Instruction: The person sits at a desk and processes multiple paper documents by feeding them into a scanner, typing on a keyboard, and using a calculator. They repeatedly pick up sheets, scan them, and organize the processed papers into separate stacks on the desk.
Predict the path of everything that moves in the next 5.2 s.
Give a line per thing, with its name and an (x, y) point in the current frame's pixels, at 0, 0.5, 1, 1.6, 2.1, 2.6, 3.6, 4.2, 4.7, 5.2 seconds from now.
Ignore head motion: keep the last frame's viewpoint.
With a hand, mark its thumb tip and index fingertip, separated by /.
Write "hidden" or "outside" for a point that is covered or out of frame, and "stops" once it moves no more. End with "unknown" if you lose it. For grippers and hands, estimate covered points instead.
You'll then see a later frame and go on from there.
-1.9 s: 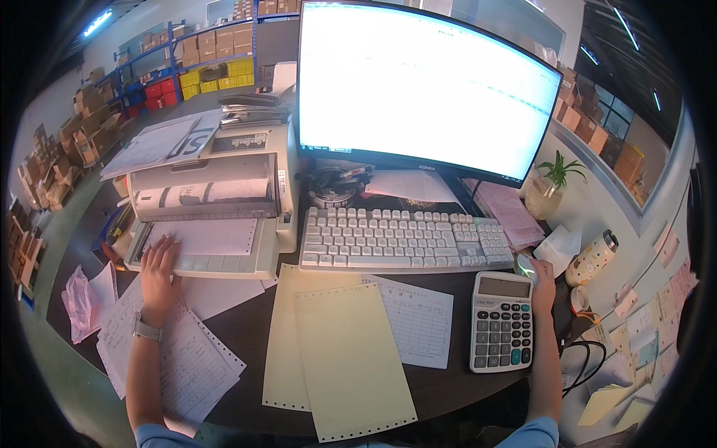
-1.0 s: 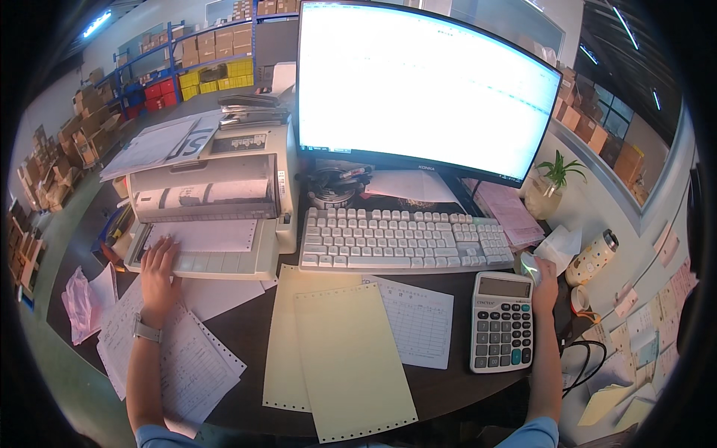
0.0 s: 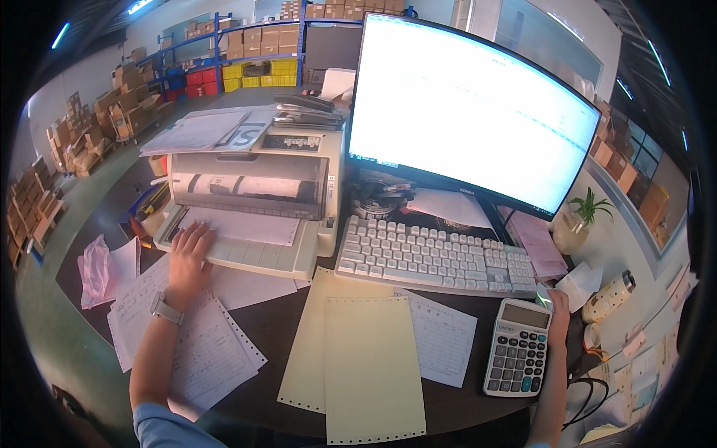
yellow perforated paper sheet: (373, 367) (373, 367) (373, 367) (373, 367) (373, 367) (373, 367) (331, 287) (315, 363) (311, 363) (324, 362)
yellow perforated paper sheet: (309, 334) (309, 334) (309, 334) (309, 334) (309, 334) (309, 334) (309, 334) (309, 334) (309, 334) (370, 324)
stack of printed forms: (441, 337) (441, 337) (441, 337) (441, 337) (441, 337) (441, 337) (441, 337) (441, 337) (428, 343) (465, 384)
left hand: (203, 259)/(211, 232) (202, 260)/(211, 232) (203, 260)/(211, 232) (203, 259)/(211, 232) (204, 259)/(212, 231) (283, 357)/(290, 306) (247, 325)/(255, 286) (287, 430)/(320, 412) (289, 423)/(301, 408) (313, 424)/(328, 406)
right hand: (551, 307)/(550, 292) (550, 306)/(550, 292) (550, 307)/(551, 293) (551, 308)/(552, 294) (549, 308)/(552, 294) (551, 306)/(555, 288) (549, 302)/(554, 284) (555, 305)/(566, 285) (415, 412)/(432, 367) (530, 396)/(532, 394)

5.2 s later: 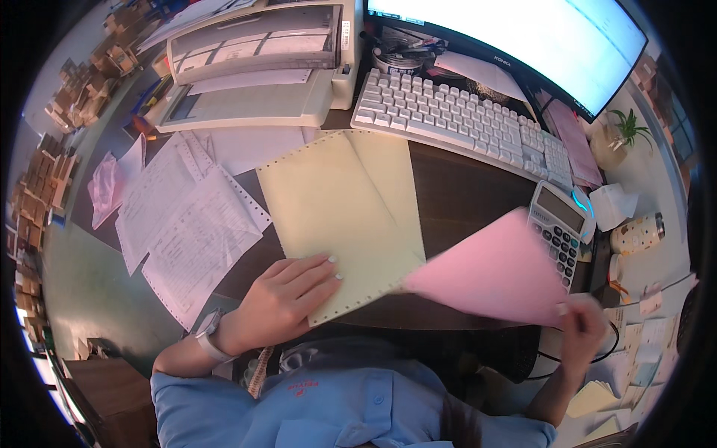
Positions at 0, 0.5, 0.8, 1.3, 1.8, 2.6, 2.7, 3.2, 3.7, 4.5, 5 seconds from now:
yellow perforated paper sheet: (334, 224) (373, 280) stops
yellow perforated paper sheet: (391, 185) (403, 144) stops
stack of printed forms: (495, 272) (411, 206) (415, 216) (424, 219) (413, 212) (412, 211) (413, 211) (417, 216) stops
single white printed form: hidden (412, 206) (416, 216) (421, 219) (316, 135) (222, 202) stops
left hand: (319, 307)/(337, 282) (370, 339)/(392, 303) (368, 238)/(401, 206) (394, 203)/(398, 198) (247, 115)/(255, 108) (237, 217)/(249, 184) (292, 216)/(320, 172) (384, 207)/(397, 198) (393, 206)/(395, 197) (412, 141)/(408, 91) (400, 142)/(401, 122)
right hand: (559, 310)/(561, 308) (453, 261)/(454, 247) (466, 249)/(471, 236) (474, 241)/(477, 239) (472, 242)/(473, 214) (452, 265)/(459, 218) (458, 257)/(467, 213) (489, 227)/(496, 205) (526, 215)/(531, 195) (588, 227)/(594, 210) (492, 143)/(491, 137)

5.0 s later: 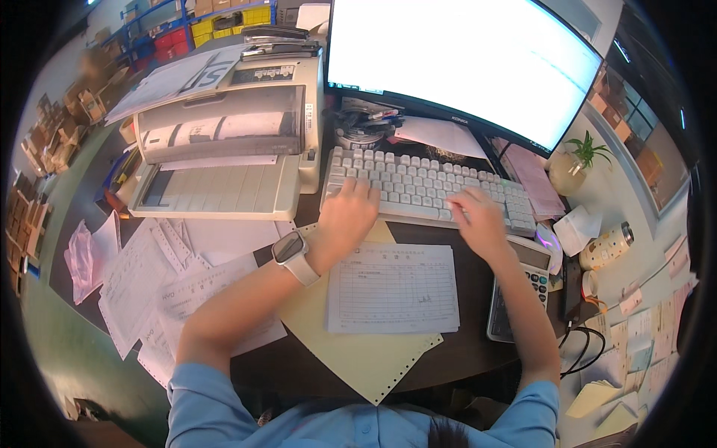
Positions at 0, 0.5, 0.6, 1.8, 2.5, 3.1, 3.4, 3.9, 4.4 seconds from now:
computer mouse with glowing light: (549, 245) (549, 245) (549, 245) (549, 245) (538, 233) (550, 237) stops
left hand: (367, 218)/(366, 200) (376, 222)/(373, 182) (376, 222)/(372, 177) (385, 223)/(373, 174) (386, 222)/(376, 179) (383, 218)/(373, 176) (380, 220)/(370, 177) (376, 224)/(371, 179) unknown
right hand: (454, 208)/(453, 202) (430, 196)/(421, 192) (431, 201)/(423, 198) (440, 194)/(445, 175) (532, 225)/(535, 215) (559, 244)/(563, 234) (548, 250)/(555, 233) stops

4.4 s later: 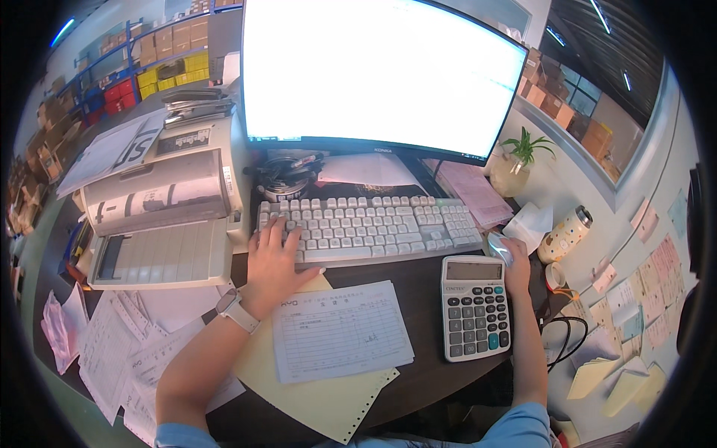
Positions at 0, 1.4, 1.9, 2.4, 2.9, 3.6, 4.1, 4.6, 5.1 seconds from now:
right hand: (498, 258)/(503, 241) (496, 256)/(501, 240) (486, 233)/(482, 229) (473, 221)/(469, 230) (482, 216)/(476, 227) (479, 205)/(465, 217) (469, 201)/(465, 216) (451, 208)/(448, 209) (399, 223)/(398, 208)

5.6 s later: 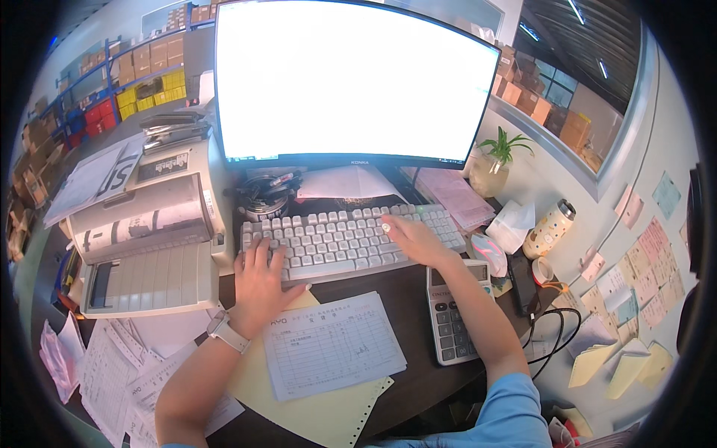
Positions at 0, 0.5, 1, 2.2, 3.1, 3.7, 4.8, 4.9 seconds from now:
right hand: (390, 227)/(388, 216) (456, 221)/(450, 217) (455, 224)/(449, 218) (481, 257)/(486, 240) (483, 253)/(487, 239) (460, 238)/(452, 241) (455, 220)/(449, 223) (447, 218)/(442, 220)

